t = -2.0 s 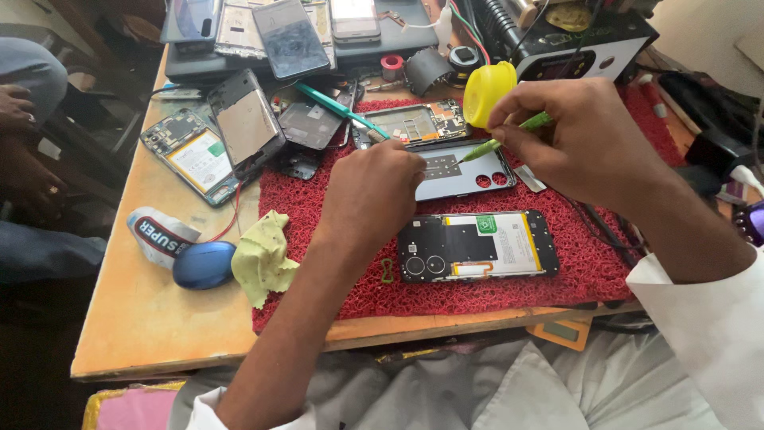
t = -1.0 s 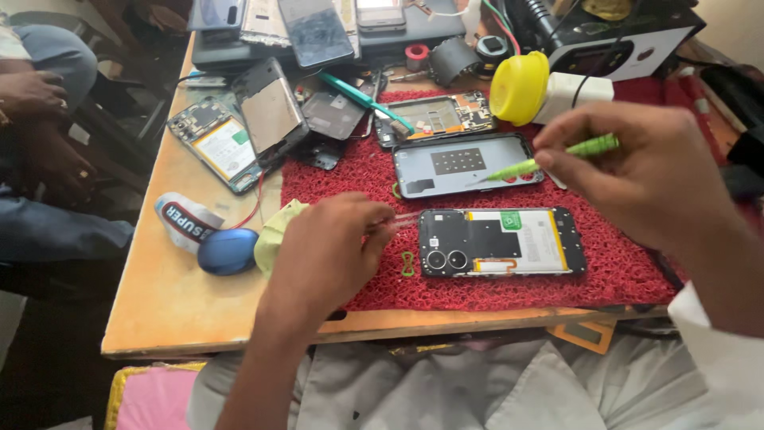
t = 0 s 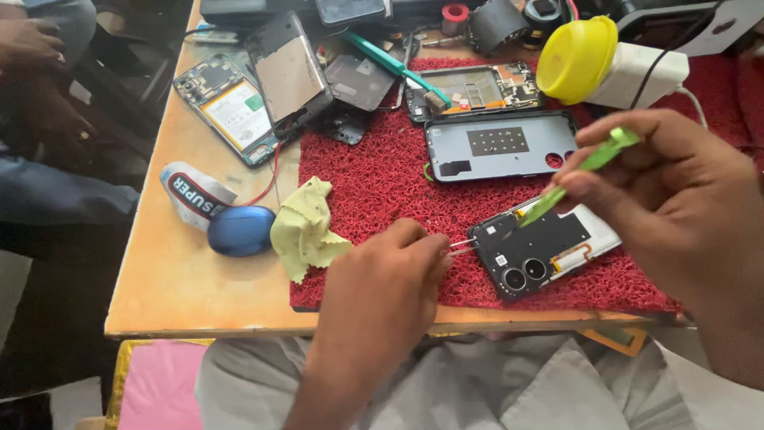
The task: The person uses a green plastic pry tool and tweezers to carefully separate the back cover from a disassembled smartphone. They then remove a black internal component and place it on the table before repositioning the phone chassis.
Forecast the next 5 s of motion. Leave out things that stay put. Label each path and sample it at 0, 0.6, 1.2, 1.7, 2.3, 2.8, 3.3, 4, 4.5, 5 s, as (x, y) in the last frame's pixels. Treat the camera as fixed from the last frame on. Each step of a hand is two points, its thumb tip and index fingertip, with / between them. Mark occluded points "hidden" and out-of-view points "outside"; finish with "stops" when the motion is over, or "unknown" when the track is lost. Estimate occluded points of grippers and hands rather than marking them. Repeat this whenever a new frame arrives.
green precision screwdriver: (571, 182) (522, 188) (520, 204) (495, 202) (505, 201) (498, 200) (524, 198) (532, 183) (539, 182) (536, 192)
left hand: (447, 260)/(442, 251) (445, 259)/(437, 256) (441, 259)/(433, 265) (426, 267)/(430, 265) (428, 263)/(428, 262) (427, 270)/(428, 264) (425, 266)/(427, 262) (423, 258)/(425, 264) (423, 263)/(424, 268) (425, 259)/(427, 262)
right hand: (574, 182)/(586, 143) (511, 193)/(527, 147) (510, 183)/(582, 198) (472, 208)/(491, 180) (501, 196)/(506, 172) (489, 218)/(479, 186) (521, 201)/(523, 178) (527, 191)/(515, 173) (547, 179)/(541, 160) (532, 204)/(529, 173)

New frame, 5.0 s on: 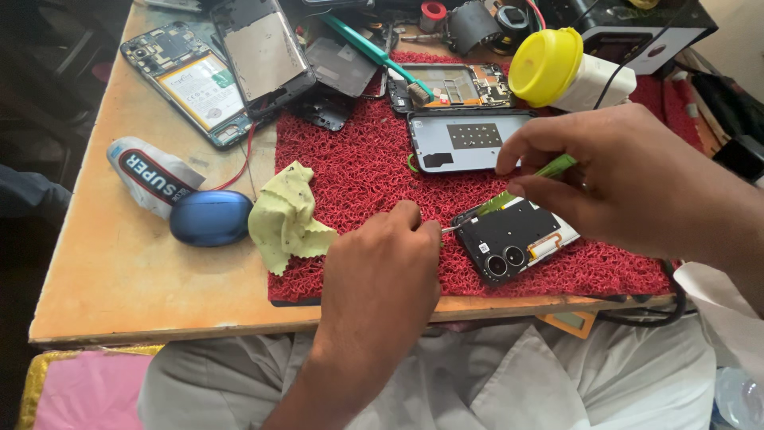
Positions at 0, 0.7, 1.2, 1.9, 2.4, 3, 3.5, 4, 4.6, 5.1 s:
green precision screwdriver: (523, 186) (515, 184) (616, 175) (619, 215) (617, 218) (628, 219) (567, 216) (534, 216) (529, 204) (530, 221)
metal tweezers: (445, 229) (445, 228) (449, 229) (451, 224) (457, 215) (457, 159) (448, 250) stops
left hand: (418, 250)/(420, 252) (421, 252)/(422, 248) (427, 247)/(427, 247) (439, 231)/(446, 224) (453, 223)/(451, 213) (464, 164)/(460, 159) (450, 261)/(444, 250) stops
right hand: (521, 197)/(516, 168) (524, 199)/(507, 169) (616, 177)/(615, 147) (623, 223)/(637, 202) (623, 228)/(640, 210) (639, 230)/(657, 212) (578, 222)/(569, 188) (542, 213)/(544, 185) (528, 197)/(546, 177) (520, 205)/(567, 222)

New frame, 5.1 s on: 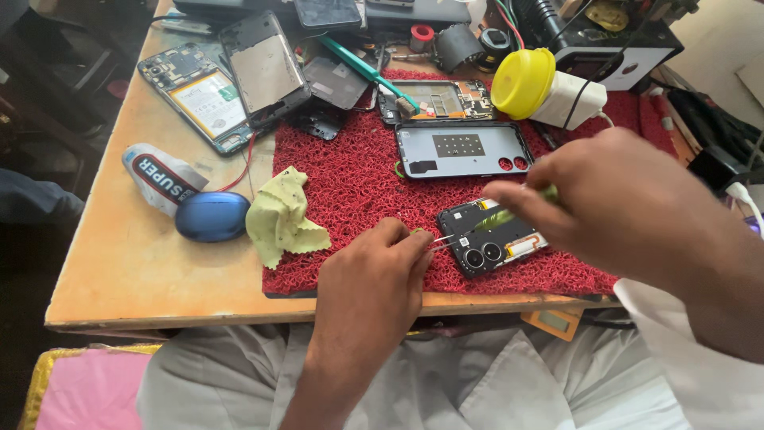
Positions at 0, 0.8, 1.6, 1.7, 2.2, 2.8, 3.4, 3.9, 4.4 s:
green precision screwdriver: (505, 215) (483, 220) (502, 198) (507, 199) (507, 202) (524, 198) (612, 204) (622, 212) (622, 219)
metal tweezers: (432, 244) (433, 242) (435, 242) (435, 241) (437, 240) (435, 240) (454, 237) (462, 239) (440, 251)
left hand: (429, 255)/(427, 242) (429, 254)/(428, 239) (432, 253)/(429, 242) (431, 253)/(428, 242) (431, 254)/(428, 243) (431, 252)/(427, 244) (425, 252)/(429, 252) (442, 262)/(441, 249) (443, 270)/(444, 239)
right hand: (495, 200)/(539, 216) (483, 206)/(555, 217) (489, 208)/(484, 181) (505, 201)/(509, 175) (491, 227)/(486, 191) (519, 198)/(516, 179) (619, 199)/(623, 189) (632, 208)/(635, 202) (634, 217)/(641, 208)

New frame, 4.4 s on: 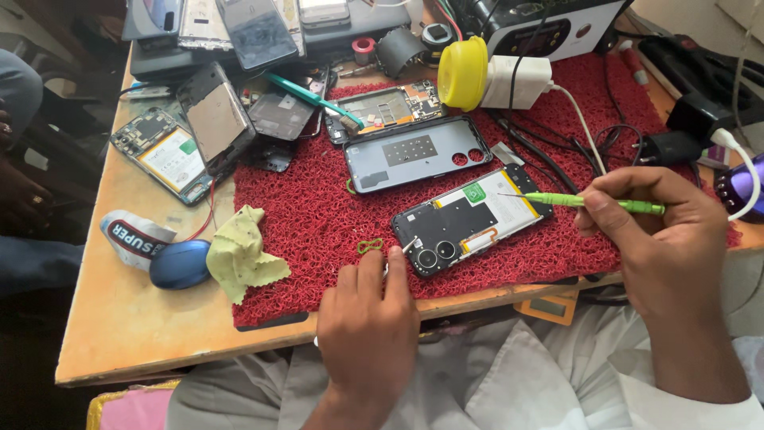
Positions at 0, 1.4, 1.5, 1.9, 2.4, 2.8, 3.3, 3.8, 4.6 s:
green precision screwdriver: (581, 201) (510, 208) (512, 208) (525, 206) (485, 192) (471, 184) (470, 186) (469, 187) (442, 89)
metal tweezers: (390, 263) (406, 239) (405, 238) (401, 236) (365, 215) (359, 209) (359, 209) (359, 209) (352, 209)
left hand: (396, 281)/(392, 250) (389, 269)/(389, 262) (390, 273)/(388, 258) (397, 255)/(391, 237) (366, 225)/(354, 190) (368, 246)/(375, 211) (373, 248)/(367, 214) (372, 245)/(368, 213) (372, 234)/(364, 214)
right hand: (593, 197)/(599, 186) (507, 214)/(524, 165) (511, 214)/(529, 168) (526, 210)/(548, 168) (484, 192)/(480, 157) (468, 179)/(466, 146) (468, 183)/(466, 152) (470, 185)/(462, 154) (443, 77)/(449, 17)

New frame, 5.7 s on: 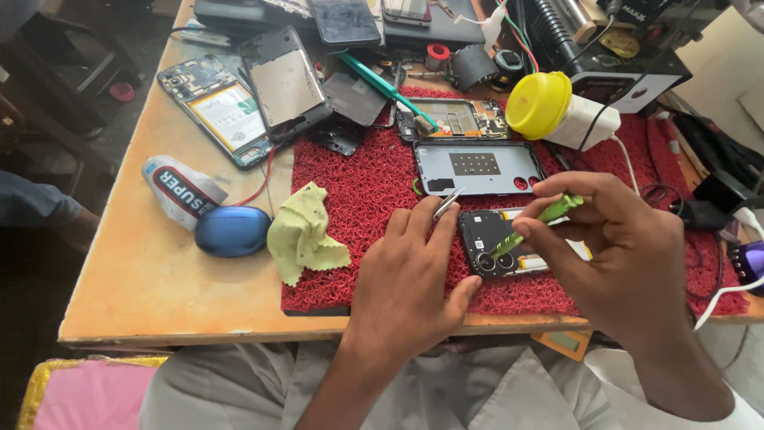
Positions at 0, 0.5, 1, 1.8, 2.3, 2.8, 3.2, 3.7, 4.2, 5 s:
metal tweezers: (443, 207) (442, 206) (442, 210) (444, 208) (443, 215) (400, 272) (406, 273) (414, 276) stops
left hand: (475, 284)/(447, 204) (475, 283)/(446, 204) (475, 284)/(448, 210) (474, 284)/(450, 219) (432, 236)/(437, 201) (436, 292)/(458, 258) (444, 292)/(458, 260) (454, 288)/(462, 268) (456, 288)/(461, 276) (454, 291)/(468, 261)
right hand: (524, 226)/(538, 190) (497, 241)/(525, 223) (487, 262)/(520, 252) (517, 246)/(508, 222) (516, 252)/(517, 217) (541, 246)/(529, 214) (541, 247)/(531, 216) (525, 245)/(529, 218) (534, 240)/(530, 219) (526, 229)/(523, 203)

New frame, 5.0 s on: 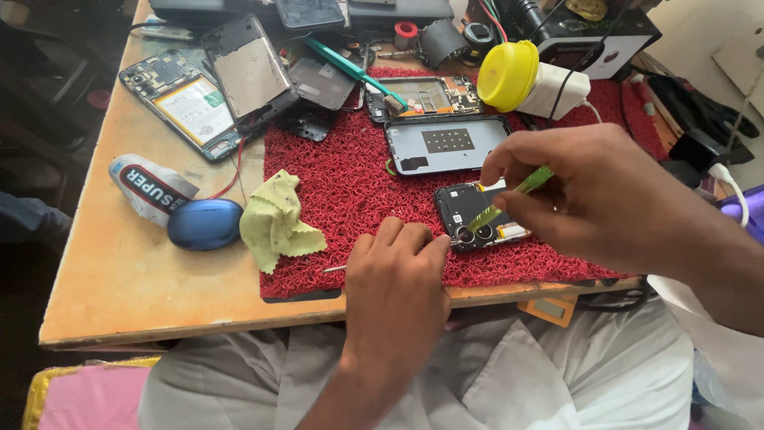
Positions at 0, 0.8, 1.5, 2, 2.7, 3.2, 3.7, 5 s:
green precision screwdriver: (506, 201) (679, 206) (535, 219) (503, 234) (512, 230) (507, 227) (517, 221) (523, 211)
metal tweezers: (392, 257) (406, 163) (408, 271) (406, 269) (411, 270) (410, 270) (411, 272) (410, 261)
left hand: (433, 273)/(445, 241) (434, 177)/(453, 151) (445, 278)/(458, 246) (439, 281)/(453, 246) (444, 287)/(458, 247) (447, 282)/(457, 247) (456, 275)/(454, 254) (447, 268)/(449, 259)
right hand: (496, 204)/(492, 179) (687, 198)/(694, 186) (533, 219)/(528, 192) (511, 220)/(535, 221) (526, 222)/(586, 229) (516, 228)/(496, 214) (520, 214)/(520, 198) (522, 215)/(512, 189)

